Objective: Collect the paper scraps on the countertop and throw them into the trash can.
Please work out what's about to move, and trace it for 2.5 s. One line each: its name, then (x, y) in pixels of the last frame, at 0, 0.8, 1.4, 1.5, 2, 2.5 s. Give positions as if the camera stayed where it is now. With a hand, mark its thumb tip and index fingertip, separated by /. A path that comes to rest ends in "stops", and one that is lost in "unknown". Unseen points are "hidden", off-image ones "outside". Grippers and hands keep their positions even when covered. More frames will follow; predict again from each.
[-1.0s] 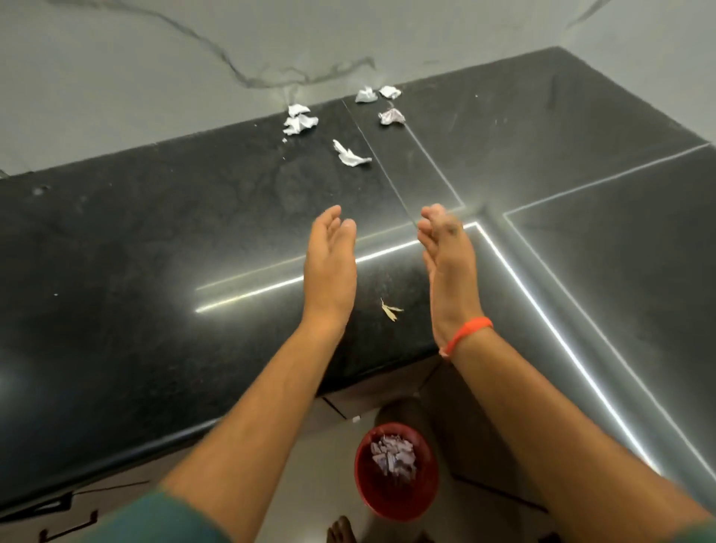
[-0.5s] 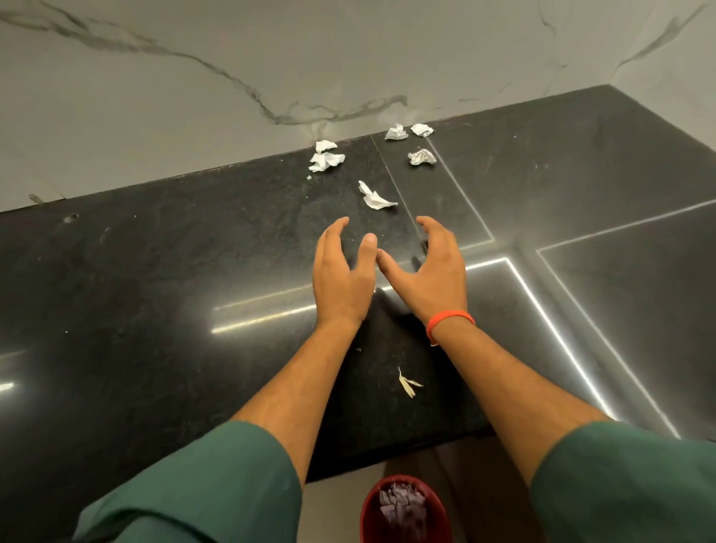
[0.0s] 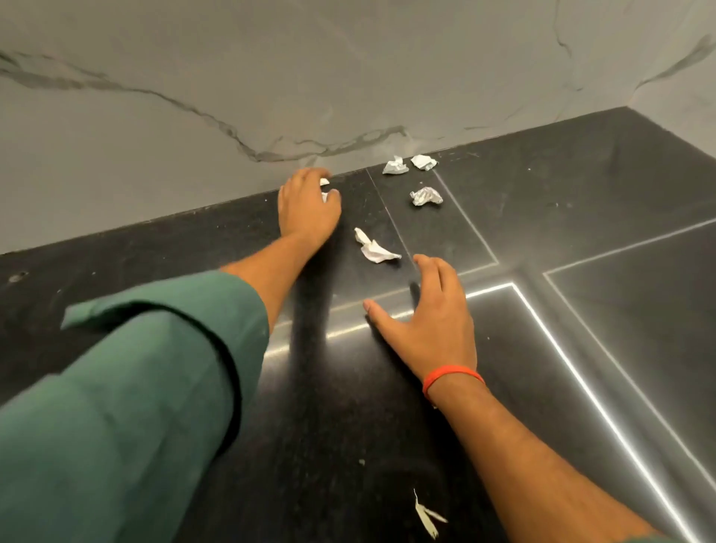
large crumpled white paper scrap: (324, 190) (368, 227) (342, 254) (348, 266) (387, 357) (406, 462)
long twisted white paper scrap: (376, 249) (376, 249) (376, 249) (381, 272) (429, 355) (458, 494)
crumpled printed paper scrap: (426, 197) (426, 197) (426, 197) (375, 260) (428, 326) (451, 422)
small crumpled white paper scrap: (423, 162) (431, 162) (389, 242) (391, 243) (419, 313) (447, 423)
left hand: (332, 195)/(328, 182) (450, 183)/(441, 155) (356, 209)/(370, 199) (367, 230)/(379, 218) (411, 304)/(431, 280) (430, 394)/(452, 368)
right hand: (371, 300)/(419, 257) (361, 299)/(418, 236) (370, 281)/(422, 234) (374, 277)/(423, 235) (449, 285)/(419, 288) (587, 539)/(548, 474)

